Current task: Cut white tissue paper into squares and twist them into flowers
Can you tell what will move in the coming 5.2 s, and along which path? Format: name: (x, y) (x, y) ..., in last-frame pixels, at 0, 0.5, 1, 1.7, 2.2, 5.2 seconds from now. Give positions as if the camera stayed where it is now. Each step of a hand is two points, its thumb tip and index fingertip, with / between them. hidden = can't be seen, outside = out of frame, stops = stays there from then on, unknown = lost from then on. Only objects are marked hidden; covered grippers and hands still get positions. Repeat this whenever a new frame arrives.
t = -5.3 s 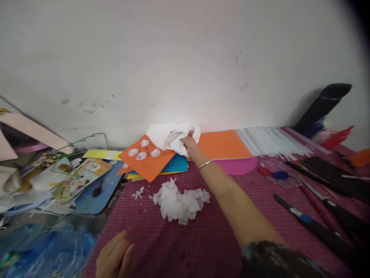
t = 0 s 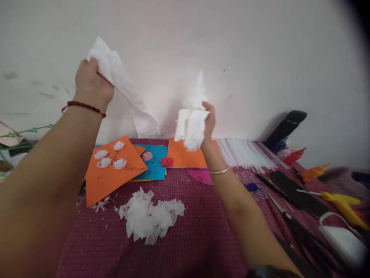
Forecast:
white tissue paper strip: (120, 81) (147, 97) (204, 131) (242, 238) (241, 240) outside
orange card with white paper flowers: (113, 168) (113, 168) (113, 168) (117, 157) (139, 151) (116, 217)

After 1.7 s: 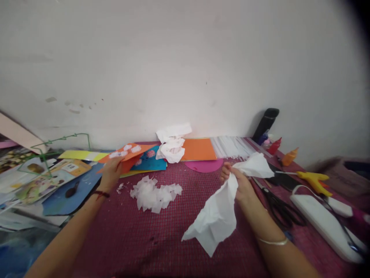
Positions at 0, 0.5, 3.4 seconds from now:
white tissue paper strip: (223, 201) (222, 202) (140, 262)
orange card with white paper flowers: (128, 153) (145, 148) (135, 175)
left hand: (122, 162)/(126, 159) (152, 164)/(152, 153) (135, 274)/outside
right hand: (227, 168)/(227, 166) (225, 170)/(224, 170) (217, 189)/(219, 177)

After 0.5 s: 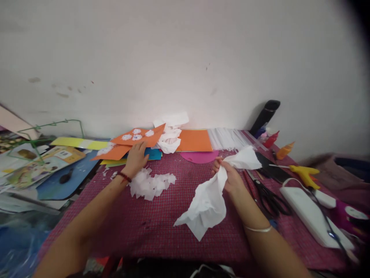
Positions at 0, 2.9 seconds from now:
white tissue paper strip: (214, 192) (130, 244)
orange card with white paper flowers: (139, 137) (124, 164)
left hand: (147, 154)/(147, 142) (125, 255)/outside
right hand: (219, 161)/(218, 160) (210, 179)/(212, 168)

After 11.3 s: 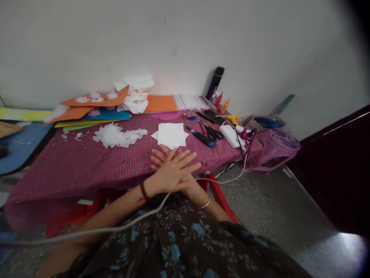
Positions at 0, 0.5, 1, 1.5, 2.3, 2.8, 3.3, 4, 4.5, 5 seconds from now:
white tissue paper strip: hidden hidden hidden (172, 163) (161, 161) (162, 160) (160, 157) (164, 165) (159, 164) (154, 167)

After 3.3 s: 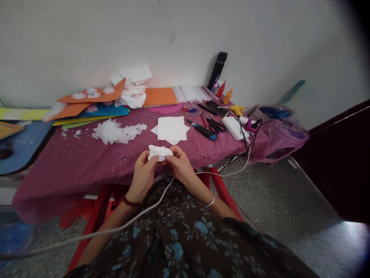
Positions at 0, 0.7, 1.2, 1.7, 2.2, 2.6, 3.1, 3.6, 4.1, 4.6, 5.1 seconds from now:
white tissue paper strip: (160, 153) (164, 160) (159, 159) (154, 163) (158, 163) (153, 157) (159, 153) (159, 151) (168, 152) (159, 171) (161, 168)
left hand: (160, 156)/(156, 153) (156, 157)/(152, 151) (154, 154)/(151, 153) (149, 155)/(148, 155) (144, 150)/(149, 155) (129, 146)/(142, 148) (149, 152)/(148, 156) (147, 156)/(139, 148) (160, 164)/(165, 152) (151, 165)/(150, 168) (154, 162)/(153, 155)
right hand: (165, 156)/(170, 154) (162, 158)/(165, 153) (168, 152)/(173, 145) (164, 172)/(157, 149) (173, 148)/(172, 150) (169, 151)/(167, 146) (173, 146)/(173, 147) (175, 145)/(176, 145) (171, 146)/(171, 147) (176, 154)/(176, 146) (170, 151)/(168, 154)

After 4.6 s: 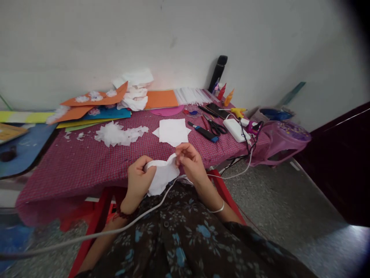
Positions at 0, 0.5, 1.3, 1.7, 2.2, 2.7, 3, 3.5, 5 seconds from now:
white tissue paper strip: (161, 174) (163, 170) (157, 168) (164, 162) (163, 174) (165, 176) (164, 176) (163, 176) (164, 182)
left hand: (153, 167)/(152, 171) (156, 165)/(156, 158) (153, 163)/(153, 165) (156, 168)/(158, 169) (163, 168)/(161, 171) (164, 165)/(163, 169) (163, 166)/(162, 169) (164, 171)/(162, 175) (166, 173)/(164, 178)
right hand: (178, 157)/(179, 149) (173, 154)/(170, 156) (171, 157)/(170, 157) (163, 158)/(166, 162) (161, 165)/(165, 168) (165, 159)/(167, 164) (163, 165)/(167, 166) (163, 170)/(167, 171) (164, 174)/(168, 172)

